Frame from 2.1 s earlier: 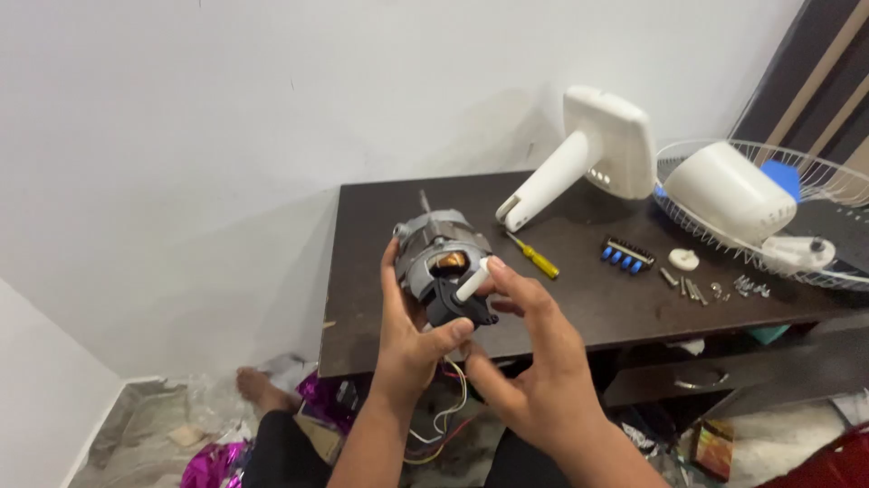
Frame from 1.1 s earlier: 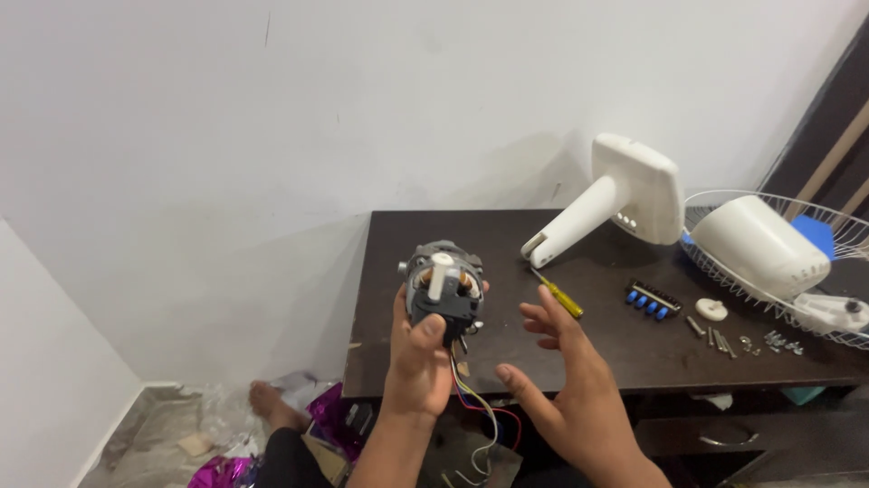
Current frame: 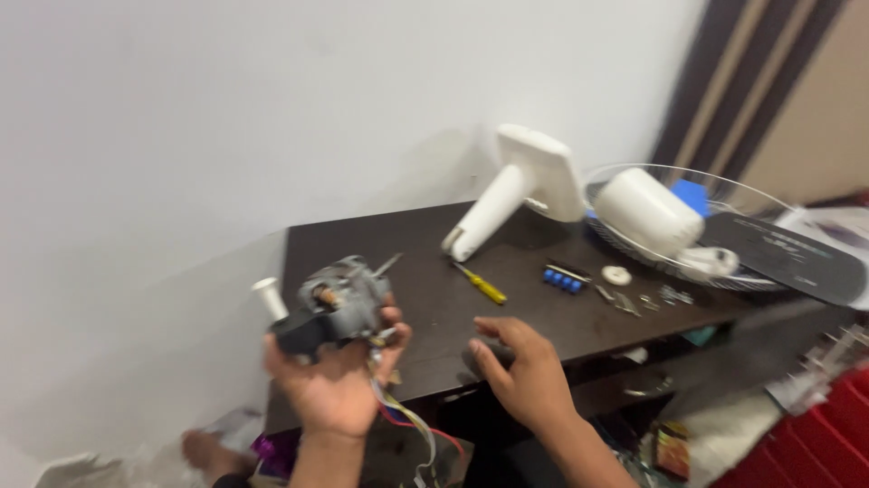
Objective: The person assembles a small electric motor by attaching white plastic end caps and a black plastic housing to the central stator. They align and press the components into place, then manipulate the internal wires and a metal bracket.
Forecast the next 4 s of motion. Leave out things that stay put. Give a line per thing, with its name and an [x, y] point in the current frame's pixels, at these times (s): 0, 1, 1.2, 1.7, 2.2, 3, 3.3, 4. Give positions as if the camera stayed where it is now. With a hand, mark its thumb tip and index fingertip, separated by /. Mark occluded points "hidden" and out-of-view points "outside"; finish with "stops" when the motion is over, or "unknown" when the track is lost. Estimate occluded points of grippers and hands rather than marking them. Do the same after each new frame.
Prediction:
metal fan motor with black gearbox: [339, 306] [376, 301] [386, 318] [392, 336] [405, 413] outside outside outside
white plastic pivot bracket: [706, 262] [698, 244] [683, 248] [687, 247] [725, 307] [500, 468] [490, 425] [462, 404]
left hand: [264, 338]/[343, 286] [399, 369]/[328, 271] [415, 385]/[345, 282] [416, 407]/[355, 290] [338, 477]/[398, 359] outside/[446, 438] outside/[449, 463] outside/[454, 479]
right hand: [476, 346]/[481, 322] [703, 249]/[715, 240] [702, 247]/[709, 245] [718, 240]/[719, 241] [749, 285]/[733, 284] outside/[493, 455] [497, 436]/[484, 412] [466, 408]/[454, 381]

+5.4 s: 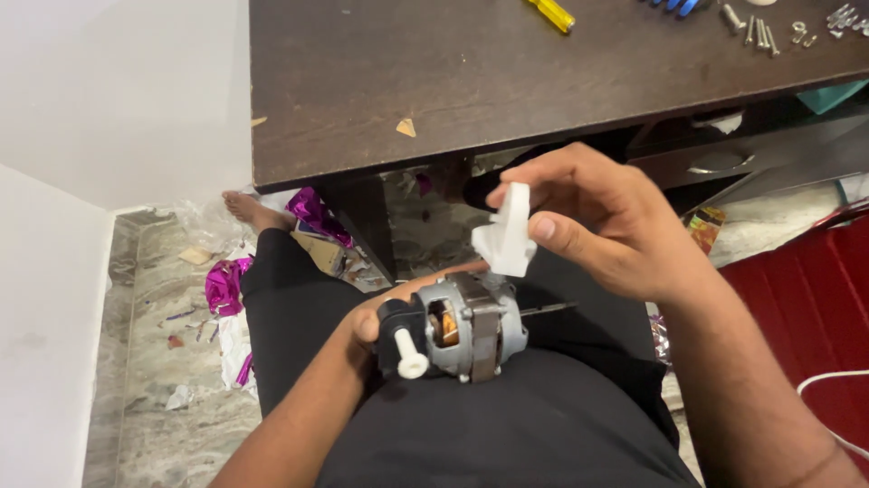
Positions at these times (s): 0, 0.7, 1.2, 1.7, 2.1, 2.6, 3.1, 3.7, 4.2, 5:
metal fan motor with black gearbox: [464, 328] [471, 326] [484, 330] [481, 319] [482, 322] [482, 318] [480, 319] [481, 323] [493, 321] [530, 324]
white plastic pivot bracket: [506, 235] [543, 242] [514, 239] [551, 268] [566, 253] [568, 250] [528, 224] [543, 238] [574, 252] [596, 305]
left hand: [370, 327]/[489, 271] [396, 354]/[497, 278] [417, 381]/[499, 266] [411, 358]/[501, 270] [411, 353]/[502, 270] [410, 349]/[500, 269] [405, 343]/[496, 267] [409, 342]/[498, 274] [477, 367]/[509, 277] [555, 365]/[531, 311]
right hand: [528, 228]/[510, 184] [580, 184]/[543, 198] [515, 240]/[531, 215] [642, 247]/[613, 273] [573, 233]/[574, 183] [606, 233]/[566, 183] [533, 280]/[507, 259] [527, 283]/[507, 261] [574, 297]/[567, 286] [589, 311]/[581, 295]

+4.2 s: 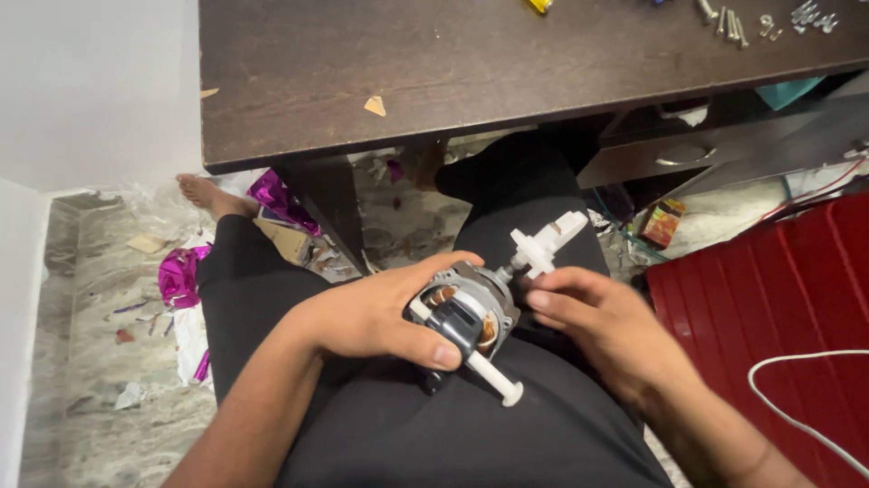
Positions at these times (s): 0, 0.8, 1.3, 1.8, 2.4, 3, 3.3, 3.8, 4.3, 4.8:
metal fan motor with black gearbox: [463, 314] [501, 317] [487, 315] [485, 309] [485, 320] [490, 320] [494, 321] [490, 320] [487, 319] [483, 305]
white plastic pivot bracket: [546, 244] [567, 298] [568, 312] [562, 312] [572, 320] [576, 326] [593, 339] [588, 334] [576, 280] [567, 292]
left hand: [445, 362]/[480, 269] [525, 359]/[502, 304] [501, 344]/[503, 283] [500, 341]/[501, 277] [494, 358]/[507, 293] [495, 360]/[506, 296] [493, 365]/[494, 323] [490, 363]/[510, 296] [483, 362]/[495, 279] [484, 354]/[500, 271]
right hand: [545, 289]/[539, 279] [560, 304]/[552, 288] [538, 297]/[536, 292] [549, 307]/[539, 288] [556, 358]/[527, 273] [545, 317]/[542, 311] [544, 305]/[542, 333] [615, 309]/[544, 316] [603, 292]/[570, 343] [552, 320]/[548, 288]

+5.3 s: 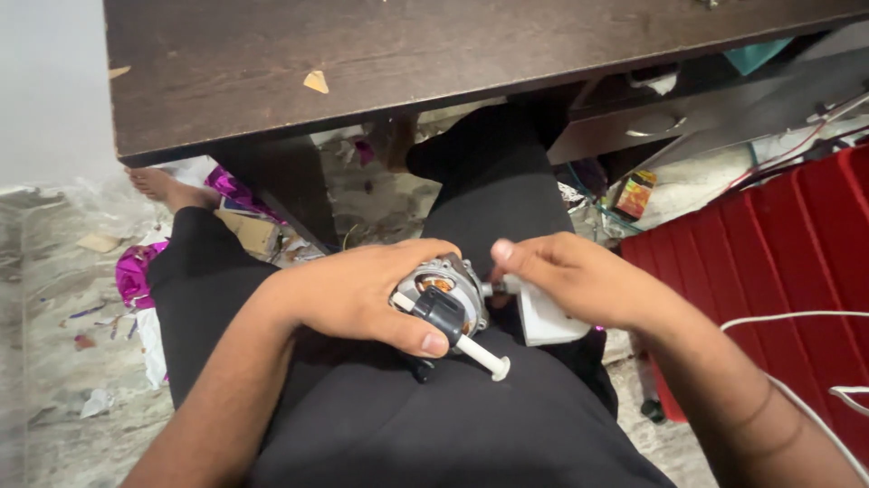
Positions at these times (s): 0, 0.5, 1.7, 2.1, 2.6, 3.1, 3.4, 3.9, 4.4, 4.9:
metal fan motor with black gearbox: [441, 301] [439, 308] [430, 301] [431, 304] [433, 310] [430, 313] [428, 308] [419, 305] [426, 302] [429, 309]
white plastic pivot bracket: [547, 313] [544, 323] [517, 284] [507, 291] [543, 278] [539, 324] [538, 321] [519, 272] [502, 299] [539, 313]
left hand: [434, 354]/[459, 275] [434, 356]/[462, 276] [419, 341]/[450, 265] [425, 343]/[450, 266] [424, 352]/[453, 267] [412, 355]/[447, 267] [409, 352]/[447, 267] [403, 344]/[439, 270] [409, 339]/[448, 269] [420, 350]/[450, 271]
right hand: [500, 260]/[492, 288] [560, 372]/[490, 293] [505, 308]/[496, 280] [494, 303]/[494, 280] [487, 276]/[497, 313] [547, 271]/[514, 281] [551, 335]/[515, 279] [529, 275]/[525, 335] [491, 314]/[487, 281] [486, 286]/[496, 310]

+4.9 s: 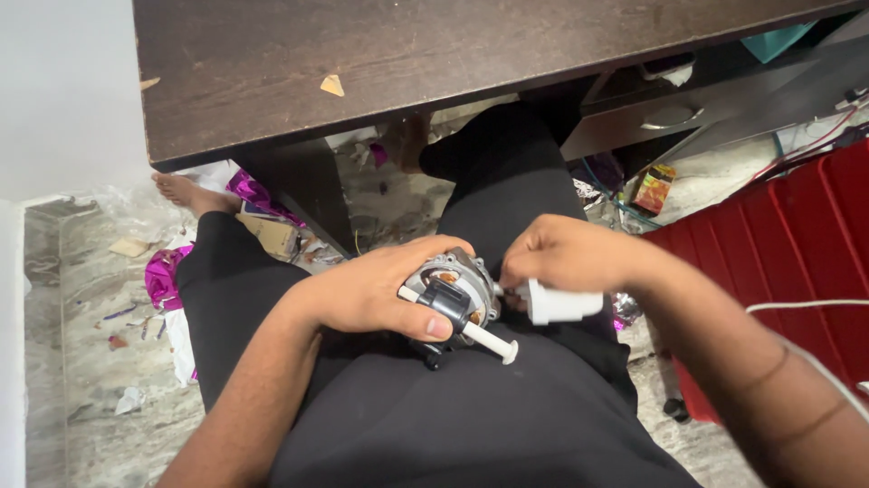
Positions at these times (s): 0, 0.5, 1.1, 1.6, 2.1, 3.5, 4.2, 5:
metal fan motor with black gearbox: [451, 297] [451, 296] [451, 292] [445, 301] [445, 298] [432, 303] [438, 294] [431, 299]
white plastic pivot bracket: [559, 302] [554, 285] [542, 245] [526, 284] [554, 314] [533, 324] [525, 273] [524, 286]
left hand: [442, 336]/[470, 260] [438, 329]/[469, 251] [433, 325]/[471, 256] [429, 328]/[470, 263] [431, 332]/[466, 268] [414, 332]/[453, 266] [405, 303]/[466, 253] [395, 310]/[457, 265]
right hand: [506, 276]/[515, 300] [561, 212]/[523, 252] [569, 252]/[543, 304] [515, 311]/[507, 277] [506, 286]/[511, 296] [493, 293]/[498, 279] [534, 226]/[510, 307] [541, 319]/[502, 271]

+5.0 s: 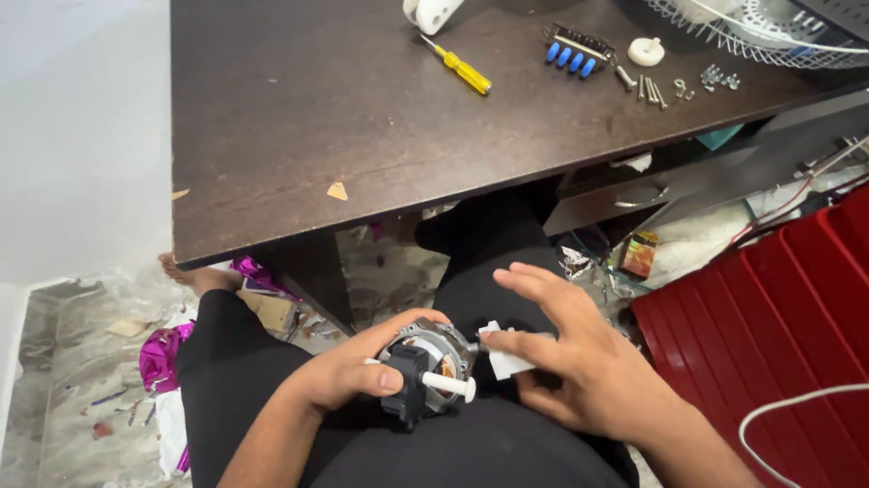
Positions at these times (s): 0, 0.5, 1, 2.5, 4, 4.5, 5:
metal fan motor with black gearbox: [426, 366] [422, 367] [430, 375] [418, 369] [422, 359] [445, 372] [430, 363]
white plastic pivot bracket: [509, 351] [500, 345] [502, 364] [515, 321] hidden [542, 358] [519, 358]
left hand: [393, 381]/[449, 330] [390, 383]/[446, 328] [402, 397]/[454, 338] [401, 392]/[446, 324] [392, 337]/[440, 323] [446, 394]/[461, 331] [413, 377]/[447, 319]
right hand: [528, 381]/[488, 339] [494, 391]/[482, 355] [493, 381]/[493, 354] [524, 363]/[500, 332] [486, 345]/[467, 311] [493, 345]/[503, 380] [522, 372]/[498, 322]

